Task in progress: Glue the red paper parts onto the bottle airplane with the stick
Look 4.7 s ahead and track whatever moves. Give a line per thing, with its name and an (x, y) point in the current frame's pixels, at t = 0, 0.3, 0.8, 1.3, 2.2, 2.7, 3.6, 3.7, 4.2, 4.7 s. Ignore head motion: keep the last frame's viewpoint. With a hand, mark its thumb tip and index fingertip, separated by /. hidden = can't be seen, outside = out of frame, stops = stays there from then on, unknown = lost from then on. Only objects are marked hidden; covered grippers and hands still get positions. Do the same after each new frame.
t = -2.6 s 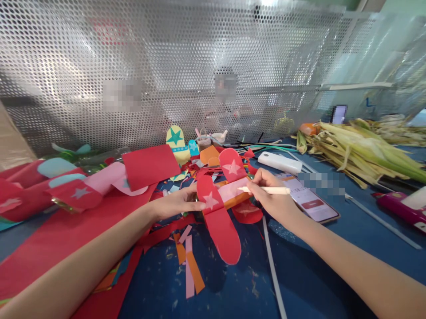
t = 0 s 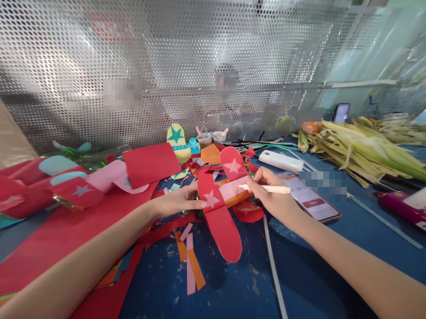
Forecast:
cream pen-like stick: (266, 188) (266, 189) (266, 190) (266, 190) (267, 189) (267, 188) (300, 171) (306, 169) (268, 188) (266, 189)
right hand: (247, 183)/(257, 188) (249, 184)/(258, 189) (247, 185)/(258, 190) (247, 184)/(257, 188) (248, 184)/(259, 189) (248, 183)/(258, 189) (286, 153)/(285, 171) (288, 151)/(288, 165) (248, 183)/(259, 185) (246, 185)/(258, 188)

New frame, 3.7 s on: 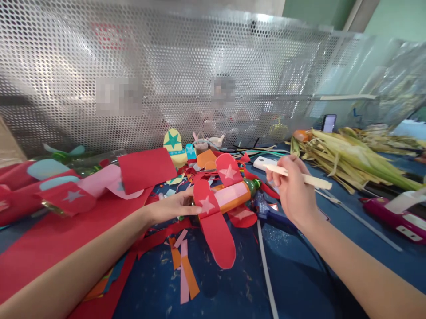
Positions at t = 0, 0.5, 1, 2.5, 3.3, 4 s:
cream pen-like stick: (297, 175) (262, 194) (260, 195) (260, 194) (260, 193) (277, 177)
right hand: (280, 158)/(280, 172) (243, 189)/(253, 191) (241, 190)/(252, 194) (242, 189)/(252, 193) (243, 189)/(253, 194) (259, 167)/(265, 174)

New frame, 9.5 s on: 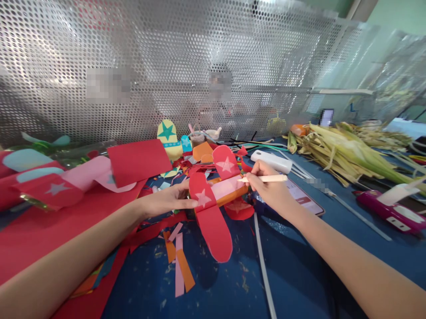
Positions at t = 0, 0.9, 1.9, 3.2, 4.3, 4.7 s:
cream pen-like stick: (264, 179) (263, 179) (264, 179) (265, 178) (264, 177) (271, 174)
right hand: (246, 175)/(254, 180) (246, 175)/(255, 181) (247, 175)/(255, 181) (248, 174)/(257, 180) (248, 174)/(257, 180) (251, 166)/(258, 169)

